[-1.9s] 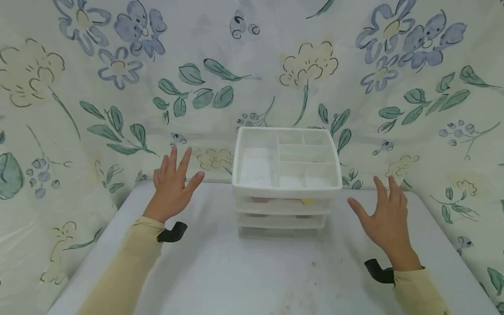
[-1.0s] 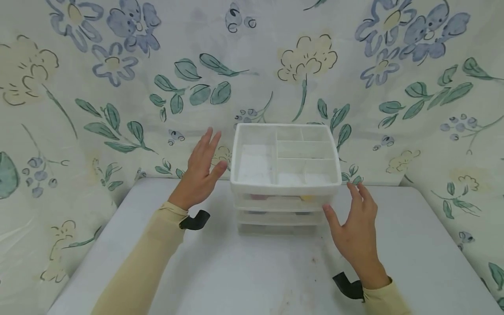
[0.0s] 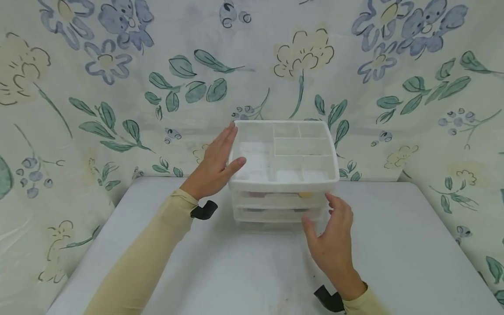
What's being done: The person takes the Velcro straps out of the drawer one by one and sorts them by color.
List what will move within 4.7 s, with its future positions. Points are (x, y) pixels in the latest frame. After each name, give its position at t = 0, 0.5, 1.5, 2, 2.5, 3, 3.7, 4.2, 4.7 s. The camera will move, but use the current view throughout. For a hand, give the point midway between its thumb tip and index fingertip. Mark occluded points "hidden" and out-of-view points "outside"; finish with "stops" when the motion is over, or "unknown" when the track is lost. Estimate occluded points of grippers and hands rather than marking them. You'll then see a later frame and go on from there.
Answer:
clear plastic drawer: (280, 200) (280, 200) (280, 200) (281, 201) (280, 204) (281, 207) (283, 211) stops
right hand: (302, 204) (278, 211) (273, 203) (271, 207) (271, 214) (272, 224) (275, 234) (276, 239) (274, 244)

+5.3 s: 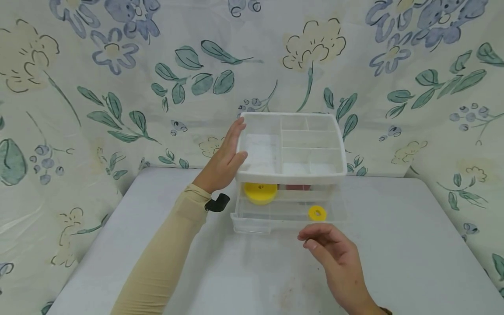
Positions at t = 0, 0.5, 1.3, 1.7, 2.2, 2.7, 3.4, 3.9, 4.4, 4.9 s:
small yellow Velcro roll: (317, 214) (317, 214) (317, 214) (317, 214) (317, 215) (314, 214) (312, 213) (311, 210) (316, 201) (327, 197)
left hand: (232, 134) (232, 136) (232, 138) (232, 138) (232, 139) (232, 140) (230, 143) stops
right hand: (292, 233) (307, 208) (301, 205) (299, 214) (300, 216) (299, 217) (298, 218) (297, 214) (302, 203) (315, 198)

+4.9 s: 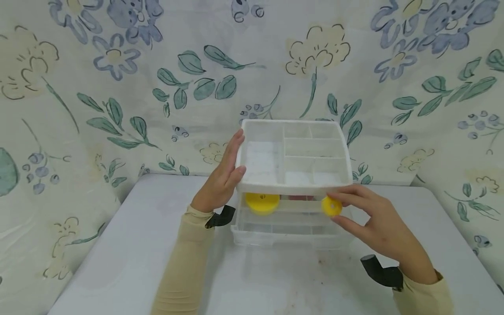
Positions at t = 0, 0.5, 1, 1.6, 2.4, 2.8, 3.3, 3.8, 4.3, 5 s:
small yellow Velcro roll: (332, 206) (353, 199) (369, 188) (366, 186) (357, 200) (355, 206) (354, 209) (355, 212) stops
right hand: (318, 206) (339, 200) (355, 187) (350, 185) (342, 197) (340, 204) (338, 209) (339, 211) (338, 212) (339, 199)

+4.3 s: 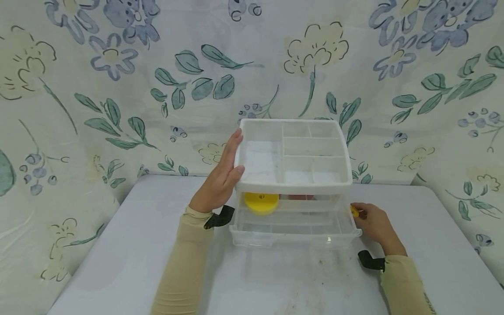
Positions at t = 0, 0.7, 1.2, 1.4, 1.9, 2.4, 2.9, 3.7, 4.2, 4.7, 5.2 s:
large yellow Velcro roll: (261, 201) (261, 201) (261, 201) (261, 201) (261, 201) (261, 201) (261, 201) (261, 201) (261, 201) (263, 202) (272, 210)
right hand: (338, 212) (339, 199) (344, 191) (346, 190) (344, 190) (326, 194) (295, 202) (266, 208) (256, 213) (258, 213) (263, 215)

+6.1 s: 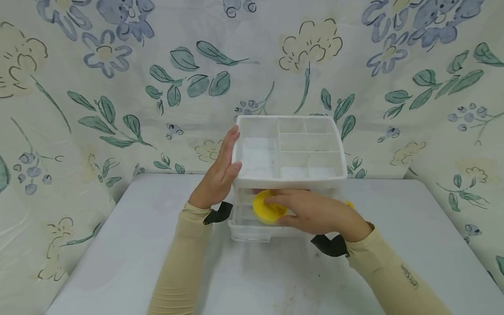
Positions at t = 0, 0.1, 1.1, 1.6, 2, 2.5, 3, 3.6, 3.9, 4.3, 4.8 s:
large yellow Velcro roll: (270, 207) (270, 208) (269, 210) (269, 211) (268, 211) (269, 212) (271, 211) (275, 207) (280, 205) (286, 201) (298, 196)
right hand: (259, 213) (261, 214) (259, 217) (257, 217) (256, 218) (254, 213) (258, 210) (263, 208) (269, 205) (276, 203) (289, 201)

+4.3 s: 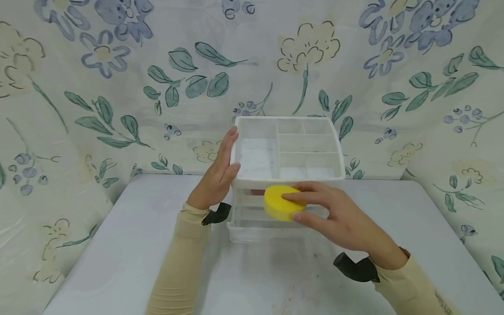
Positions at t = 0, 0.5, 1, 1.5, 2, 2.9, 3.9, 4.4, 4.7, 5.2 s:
large yellow Velcro roll: (284, 202) (296, 196) (312, 191) (336, 183) (351, 176) (369, 168) (367, 178) (369, 185) (371, 188) (374, 192)
right hand: (274, 203) (287, 202) (302, 199) (326, 190) (342, 184) (357, 173) (352, 181) (355, 187) (356, 190) (358, 196)

